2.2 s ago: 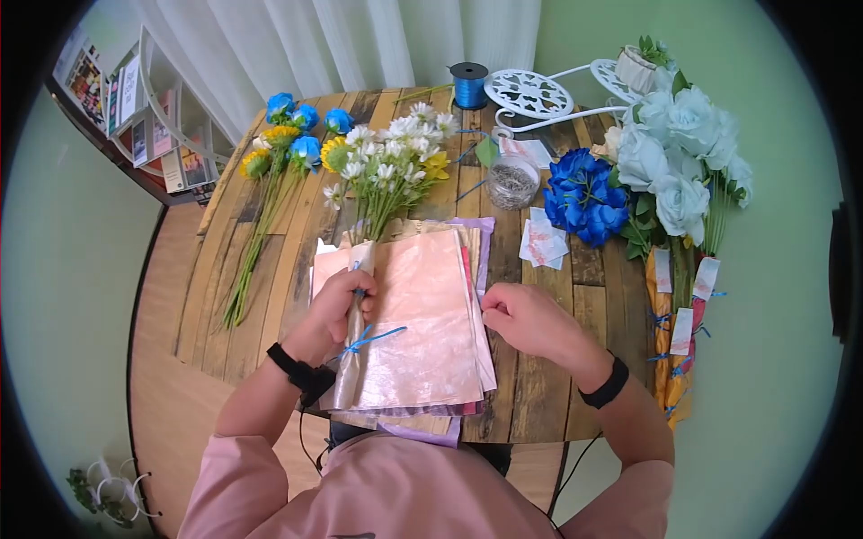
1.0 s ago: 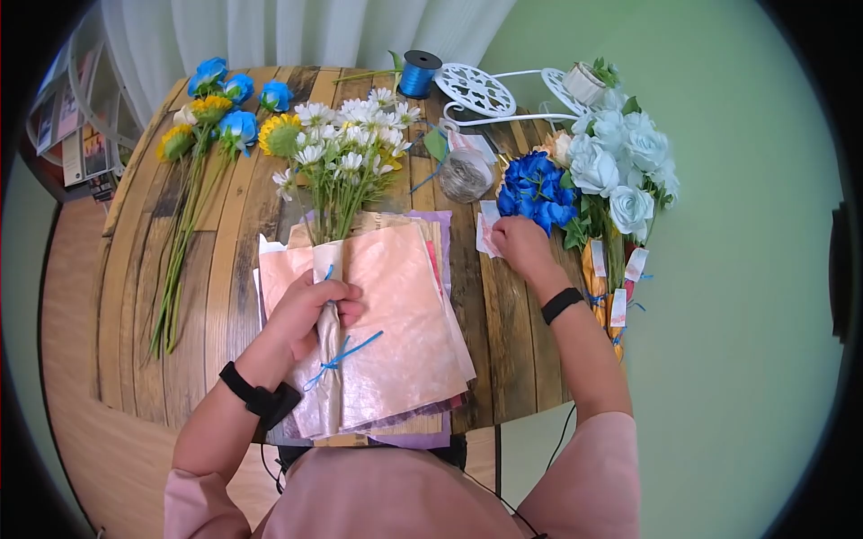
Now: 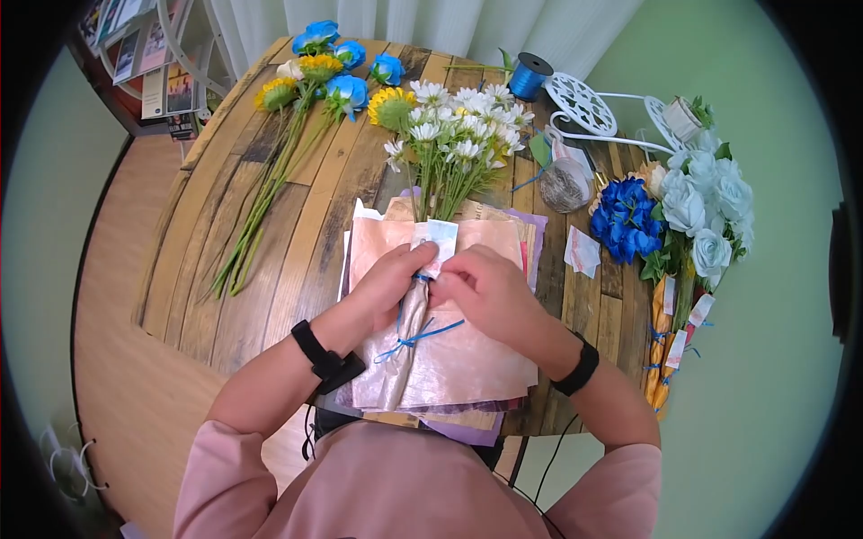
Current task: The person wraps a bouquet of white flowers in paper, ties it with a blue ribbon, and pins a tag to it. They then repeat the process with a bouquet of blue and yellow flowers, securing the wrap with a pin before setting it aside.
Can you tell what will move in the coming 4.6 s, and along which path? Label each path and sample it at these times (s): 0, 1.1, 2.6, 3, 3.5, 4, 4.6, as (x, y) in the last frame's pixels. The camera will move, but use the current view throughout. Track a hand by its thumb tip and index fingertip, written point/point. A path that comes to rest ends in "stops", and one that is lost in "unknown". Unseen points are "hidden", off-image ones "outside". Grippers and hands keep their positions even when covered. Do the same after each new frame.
left hand: (430, 244)/(444, 259) (447, 266)/(448, 263) (445, 253)/(441, 264) stops
right hand: (448, 279)/(451, 274) (440, 236)/(453, 225) (595, 314)/(594, 304) (603, 330)/(602, 328) (590, 368)/(594, 350) (569, 399)/(587, 368) (532, 439)/(536, 427)

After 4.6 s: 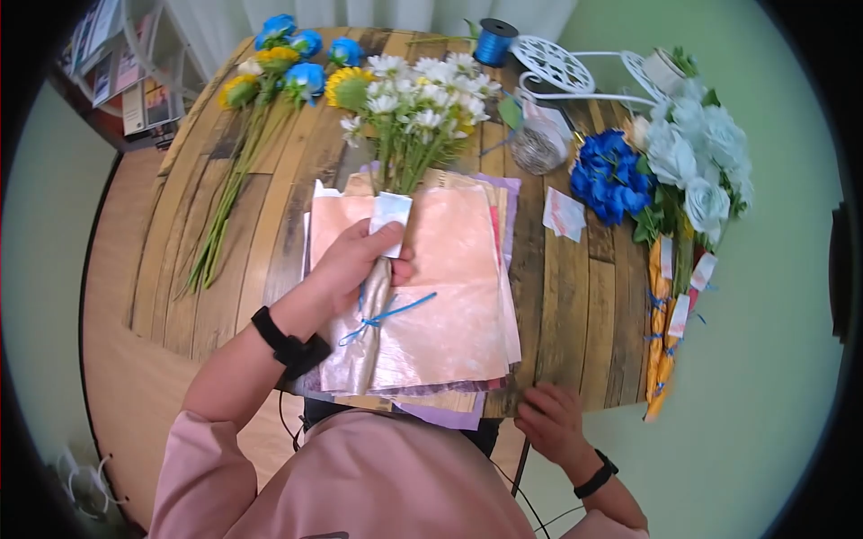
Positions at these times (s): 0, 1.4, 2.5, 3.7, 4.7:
wrapped white daisy bouquet: (398, 185) (388, 179) (386, 178) (386, 175) (378, 183)
left hand: (398, 223)/(401, 236) (384, 213)/(397, 228) (381, 212)/(395, 233) (383, 214)/(403, 217) (393, 225)/(376, 212)
right hand: (520, 421)/(523, 408) (406, 176)/(398, 176) (387, 175)/(382, 174) (403, 183)/(396, 187) (388, 172)/(383, 169)

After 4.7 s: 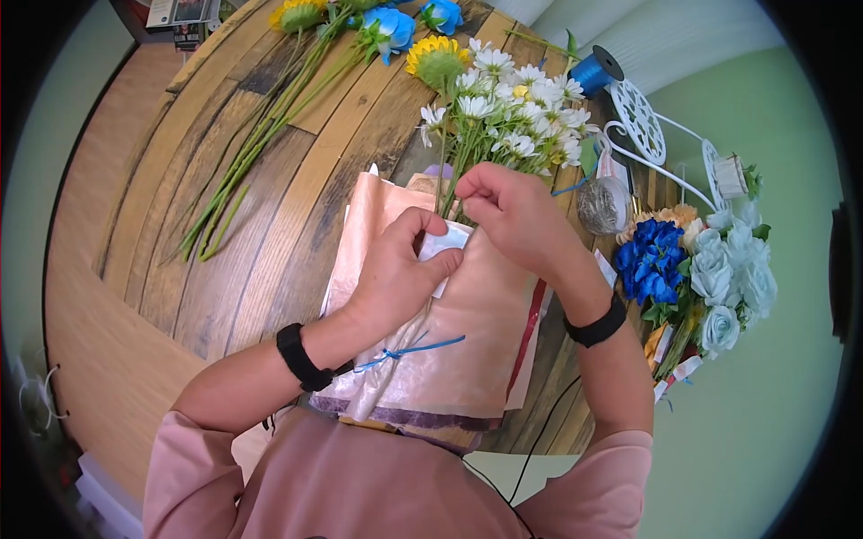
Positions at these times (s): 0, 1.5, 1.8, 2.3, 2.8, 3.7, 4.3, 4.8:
small metal pin: (457, 213) (447, 219) (446, 219) (440, 220) stops
left hand: (455, 257)/(441, 236) (444, 237)/(436, 231) (442, 235)/(435, 228) (442, 236)/(436, 229) (439, 233)/(435, 227) (437, 231)/(432, 223) stops
right hand: (476, 201)/(469, 193) (460, 210)/(454, 205) (459, 212)/(453, 207) (452, 217)/(450, 213) (454, 219)/(452, 212) (458, 211)/(450, 213) (452, 217)/(450, 210) (450, 221)/(449, 212)

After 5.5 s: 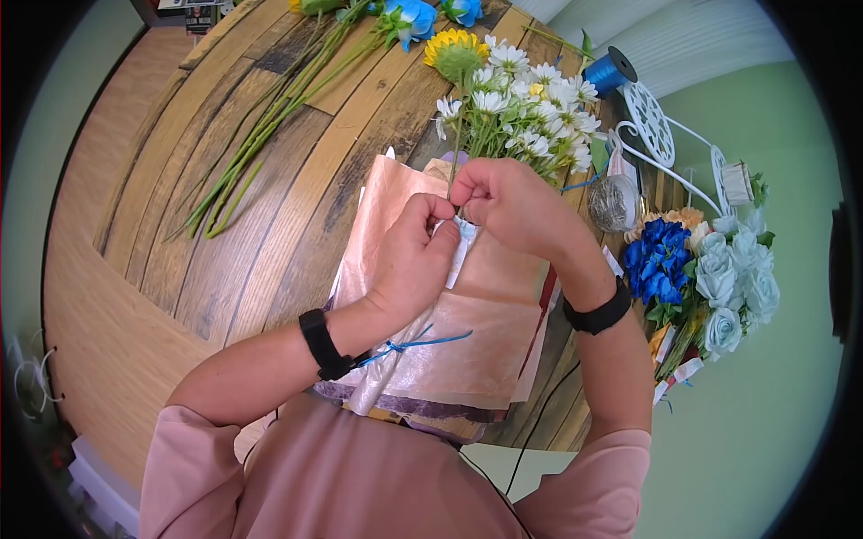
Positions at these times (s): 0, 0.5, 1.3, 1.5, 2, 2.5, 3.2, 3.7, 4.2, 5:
wrapped white daisy bouquet: (458, 199) (460, 199) (461, 198) (462, 199) (463, 199) (463, 199) (511, 198) (566, 202) (674, 279) (737, 386)
small patterned paper tag: (460, 247) (459, 246) (455, 244) (452, 239) (453, 239) (454, 238) (490, 240) (538, 265) (630, 330) (719, 407)
left hand: (451, 226)/(448, 216) (453, 224)/(447, 214) (457, 229)/(447, 215) (469, 243)/(450, 213) unknown
right hand: (469, 209)/(463, 205) (485, 204)/(477, 198) (482, 216)/(471, 210) (485, 213)/(475, 205) (484, 218)/(477, 212) (490, 221)/(476, 212) (457, 284)/(447, 268) (494, 305)/(496, 280) (592, 367)/(604, 338) (697, 389)/(701, 380)

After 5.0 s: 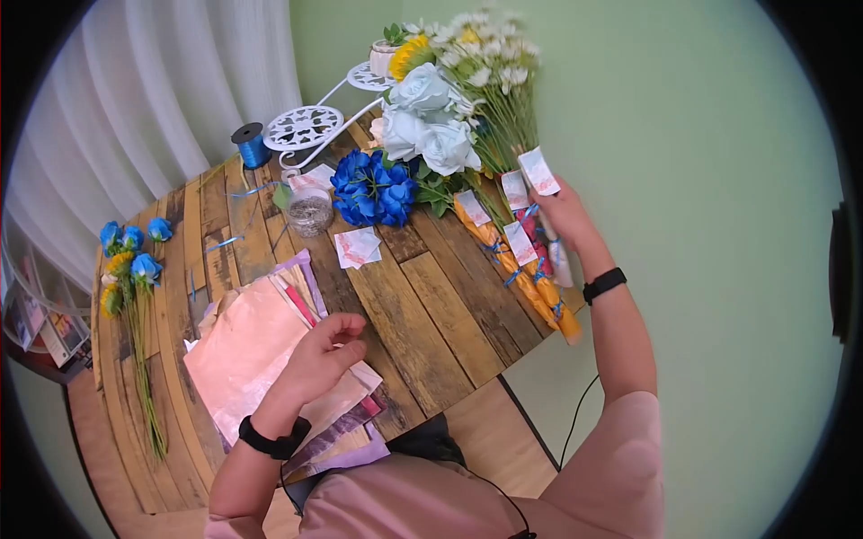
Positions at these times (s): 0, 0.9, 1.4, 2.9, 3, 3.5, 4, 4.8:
wrapped white daisy bouquet: (522, 139) (477, 155) stops
small patterned paper tag: (538, 171) (501, 197) stops
bunch of blue and yellow flowers: (135, 307) (135, 307) (139, 314) (131, 313) (136, 319) (151, 247) (193, 229) (207, 197)
peach wrapping paper sheet: (270, 361) (270, 361) (270, 361) (270, 361) (270, 361) (270, 361) (270, 361) (286, 371)
left hand: (363, 348)/(362, 326) (198, 371)/(190, 352) (153, 394)/(140, 389) (153, 360)/(153, 357) (151, 353)/(151, 351) (165, 355)/(148, 333) (218, 388)/(226, 376) (207, 385)/(184, 364)
right hand: (531, 189)/(529, 178) (544, 191)/(556, 154) (303, 385)/(293, 374) (187, 368)/(195, 364) (183, 386)/(195, 381) (136, 341)/(141, 334) (151, 303)/(158, 311) (163, 274)/(172, 279)

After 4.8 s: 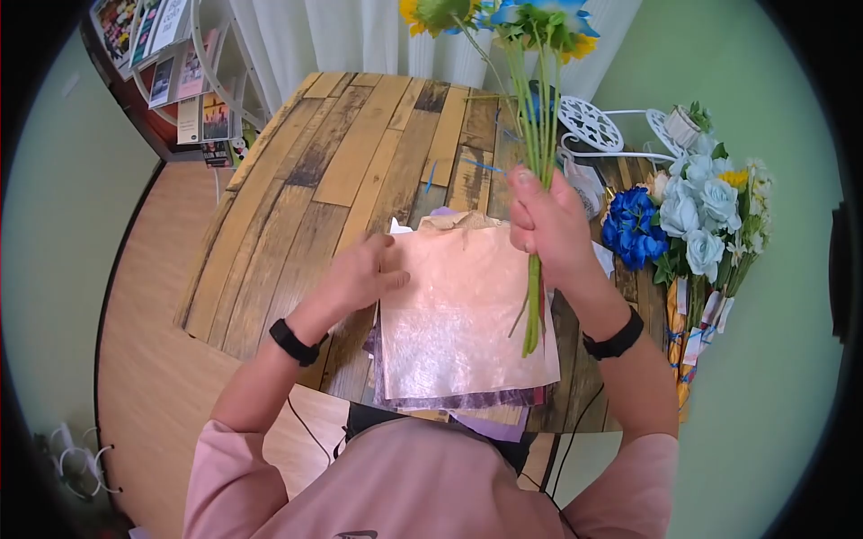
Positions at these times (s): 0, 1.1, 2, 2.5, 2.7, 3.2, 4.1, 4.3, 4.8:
bunch of blue and yellow flowers: (538, 128) (553, 165) (531, 163) (481, 173) (479, 165) (473, 171) (474, 181) (460, 182) (451, 180)
peach wrapping paper sheet: (465, 313) (454, 303) (467, 307) (465, 320) (465, 315) (468, 316) (480, 318) (479, 317) (490, 323)
left hand: (404, 279)/(387, 241) (391, 240)/(387, 202) (403, 284)/(411, 263) (412, 297)/(412, 282) (405, 296)/(407, 286) (403, 306)/(398, 298) (414, 310)/(425, 287) (421, 306)/(433, 281) (464, 318)/(459, 284)
right hand: (521, 168)/(518, 179) (539, 203)/(536, 214) (514, 197)/(513, 210) (458, 215)/(459, 225) (461, 205)/(463, 218) (451, 216)/(452, 222) (460, 219)/(458, 219) (452, 226)/(451, 229) (454, 235)/(458, 244)

